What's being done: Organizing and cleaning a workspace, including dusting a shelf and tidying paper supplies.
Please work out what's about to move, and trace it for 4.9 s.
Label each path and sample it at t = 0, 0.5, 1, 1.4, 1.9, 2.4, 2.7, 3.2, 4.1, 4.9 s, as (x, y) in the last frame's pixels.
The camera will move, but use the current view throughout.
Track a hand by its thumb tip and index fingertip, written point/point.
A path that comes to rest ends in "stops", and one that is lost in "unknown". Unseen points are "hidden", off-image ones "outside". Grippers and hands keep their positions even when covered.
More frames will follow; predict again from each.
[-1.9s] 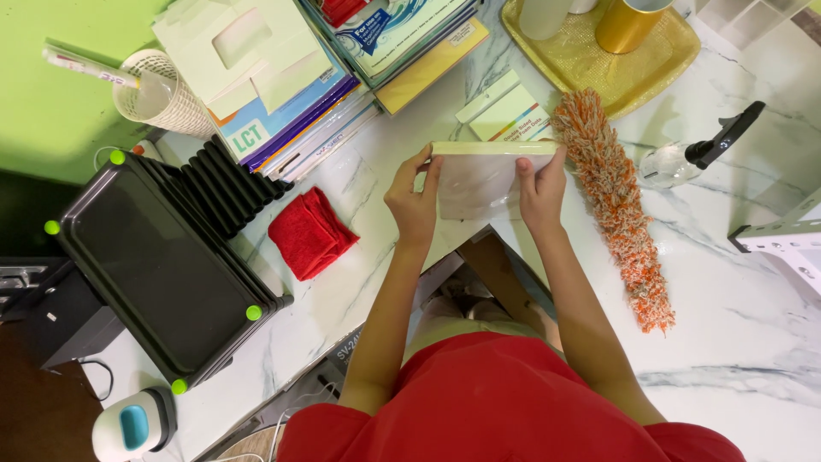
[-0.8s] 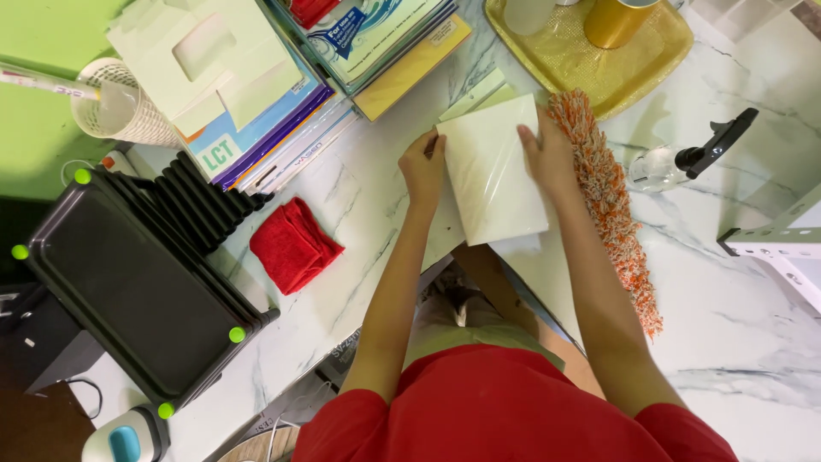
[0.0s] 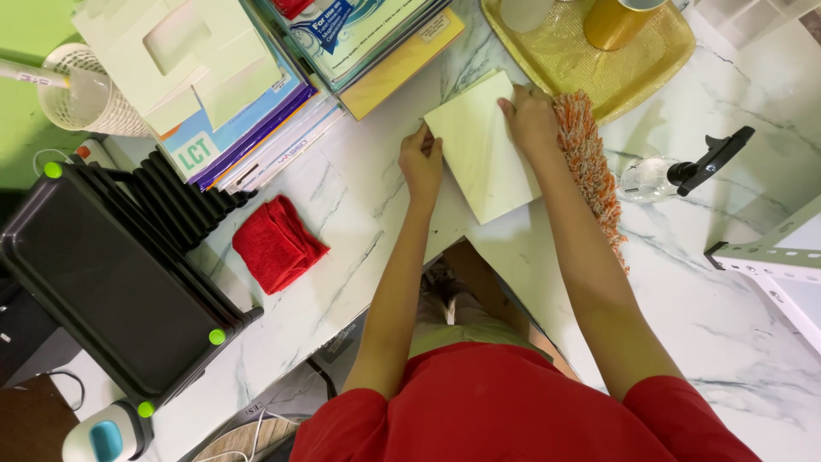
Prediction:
plastic-wrapped white paper pack: (486, 145) (484, 150) (470, 179) (470, 179) (470, 179) (470, 179) (470, 179) (470, 179) (470, 179) (469, 159)
stack of flat white die-cut boxes: (180, 49) (180, 49) (180, 49) (180, 49) (175, 47) (196, 70) (196, 85) (263, 130) (353, 189) (373, 194)
left hand: (439, 139)/(427, 120) (432, 139)/(423, 122) (363, 164)/(362, 149) (184, 182)/(158, 170) (137, 125)/(124, 132) (158, 142)/(153, 149) (157, 160)/(144, 161) (222, 232)/(177, 203) (303, 240)/(283, 221) (348, 214)/(307, 207)
right hand: (497, 101)/(513, 83) (493, 110)/(527, 77) (378, 183)/(367, 149) (251, 142)/(230, 106) (212, 56)/(231, 23) (221, 69)/(247, 46) (213, 80)/(233, 70) (271, 151)/(263, 79) (379, 212)/(387, 181) (493, 173)/(527, 144)

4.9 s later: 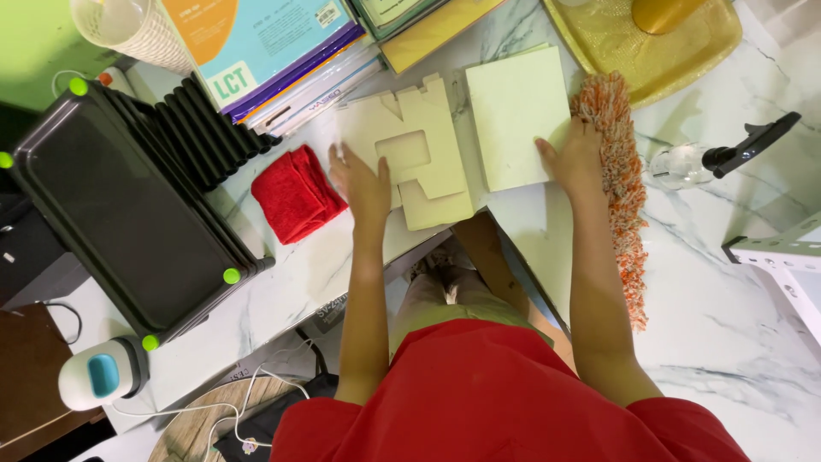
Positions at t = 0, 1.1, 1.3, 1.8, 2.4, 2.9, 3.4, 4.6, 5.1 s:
plastic-wrapped white paper pack: (520, 118) (535, 127) (532, 124) (443, 156) (402, 175) (390, 199) (372, 198) (544, 292) (670, 372)
pack of adhesive foam dots: (529, 50) (574, 59) (582, 61) (520, 124) (437, 148) (404, 155) (399, 163) (611, 298) outside
stack of flat white die-cut boxes: (405, 151) (357, 143) (357, 143) (357, 143) (357, 143) (357, 143) (351, 160) (526, 241) (613, 293)
left hand: (385, 159)/(344, 144) (500, 122)/(484, 112) (492, 121)/(481, 111) (401, 157)/(393, 145) (384, 163)/(371, 151) (377, 172)/(330, 158) (368, 169)/(338, 157) (547, 270)/(542, 246) (646, 340)/(639, 315)
right hand: (538, 139)/(579, 114) (572, 121)/(566, 133) (577, 113)/(560, 122) (550, 124)/(544, 127) (478, 142)/(476, 147) (437, 160)/(455, 138) (424, 158)/(443, 151) (613, 293)/(660, 280) outside

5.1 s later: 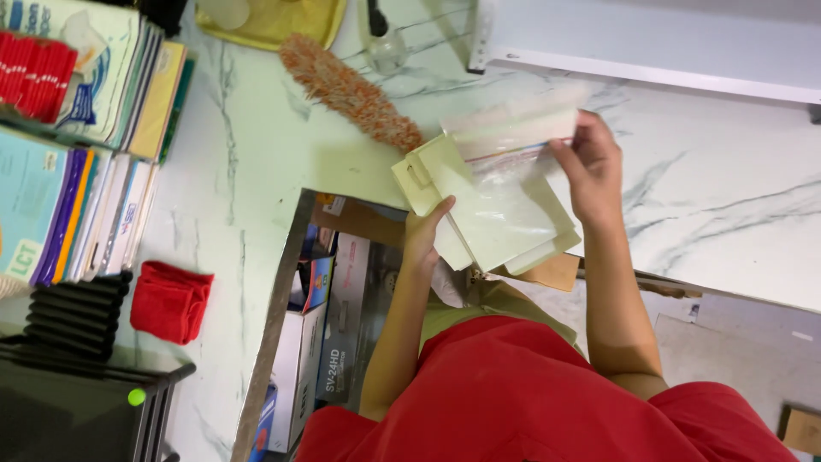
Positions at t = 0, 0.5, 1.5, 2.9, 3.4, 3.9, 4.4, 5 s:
plastic-wrapped white paper pack: (494, 203) (548, 176) (625, 163) (696, 161) (741, 141) (742, 155) (742, 155) hidden
pack of adhesive foam dots: (513, 131) (658, 160) (763, 120) (778, 137) (818, 122) outside (801, 153) hidden
stack of flat white die-cut boxes: (423, 190) (506, 151) (565, 134) (652, 111) (703, 94) (697, 135) (697, 135) hidden
orange and white fluffy duster: (357, 98) (357, 98) (357, 98) (357, 98) (357, 98) (357, 98) (357, 98) (285, 160)
left hand: (450, 199)/(443, 188) (534, 166)/(530, 153) (601, 152)/(585, 133) (670, 139)/(656, 118) (694, 131)/(673, 92) (679, 134)/(665, 107) (500, 149)/(494, 130) (293, 251)/(292, 240)
right hand: (553, 143)/(559, 119) (665, 181)/(666, 183) (694, 161)/(708, 128) (766, 159)/(756, 166) (813, 142)/(793, 152) (799, 140)/outside (502, 162)/(500, 118) (349, 202)/(325, 175)

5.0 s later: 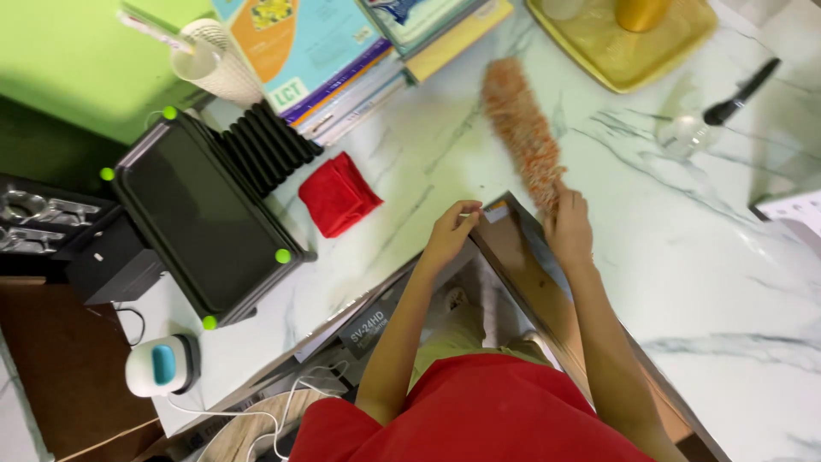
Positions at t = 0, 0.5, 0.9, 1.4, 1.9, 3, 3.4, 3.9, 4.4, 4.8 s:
orange and white fluffy duster: (527, 139) (431, 135) (409, 132) (412, 121) (412, 121) (293, 41) outside (260, 19) stops
bunch of black plastic tubes: (264, 150) (264, 150) (264, 150) (264, 150) (264, 150) (264, 150) (264, 150) (259, 135) (251, 136) (251, 136)
left hand: (475, 215)/(478, 204) (402, 179)/(406, 170) (361, 155)/(367, 148) (284, 113)/(267, 105) (294, 108)/(272, 99) (288, 114)/(268, 100) (289, 143)/(270, 136) (277, 153)/(252, 166) (274, 159)/(238, 171) (271, 157)/(236, 171)
right hand: (553, 217)/(560, 182) (480, 148)/(467, 125) (439, 150)/(426, 112) (370, 43)/(369, 13) (408, 89)/(408, 46) (385, 62)/(369, 39) (307, 32)/outside (281, 155)/(270, 144) (276, 156)/(269, 130) (274, 155)/(270, 128)

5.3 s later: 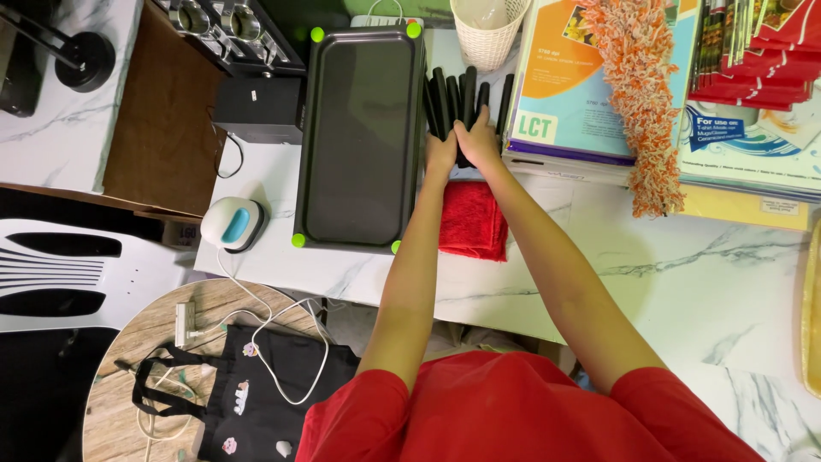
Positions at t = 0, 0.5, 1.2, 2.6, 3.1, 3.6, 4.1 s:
bunch of black plastic tubes: (457, 107) (464, 114) (357, 134) (369, 147) stops
single black plastic tube: (505, 103) (505, 103) (505, 103) (507, 143) (498, 141) (455, 157) (417, 129)
left hand: (456, 127)/(427, 128) (463, 139)/(463, 144) (366, 171)/(335, 158) (450, 178)/(448, 159) (461, 183)/(461, 167) (453, 188)/(453, 171) (387, 184)/(378, 159)
right hand: (457, 122)/(488, 102) (467, 133)/(493, 108) (368, 163)/(388, 131) (465, 168)/(469, 145) (457, 174)/(464, 151) (458, 180)/(473, 155) (413, 157)/(430, 120)

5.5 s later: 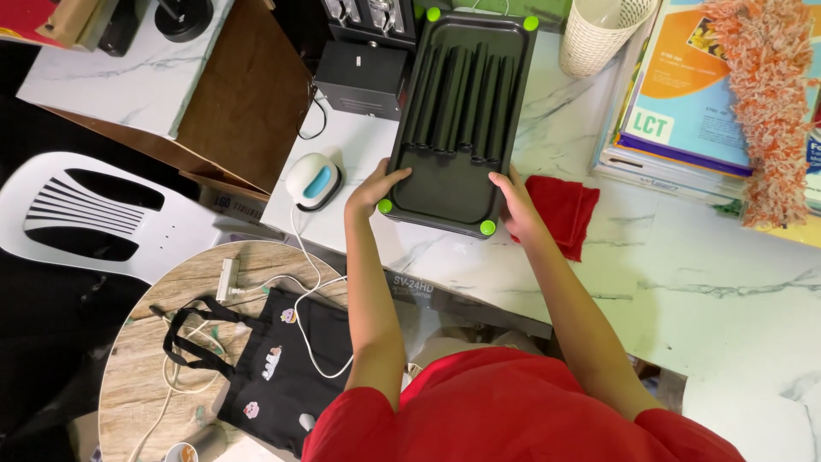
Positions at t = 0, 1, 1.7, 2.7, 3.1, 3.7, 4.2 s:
bunch of black plastic tubes: (458, 103) (353, 254) outside outside outside outside (211, 453)
single black plastic tube: (500, 110) (423, 229) (266, 403) outside outside (236, 444) (260, 405)
stack of black trays with green corner caps: (460, 122) (357, 281) outside outside outside outside (231, 447)
white mug with small packets inside: (192, 450) (192, 450) (192, 450) (238, 408) (231, 407) (239, 372) (239, 372)
left hand: (406, 168)/(399, 161) (338, 320)/(337, 304) outside outside outside outside outside
right hand: (493, 174)/(495, 157) (449, 303)/(445, 282) (334, 460)/(323, 413) (261, 408)/(265, 401) (256, 410)/(258, 406) (261, 442)/(270, 427) (283, 403)/(289, 390)

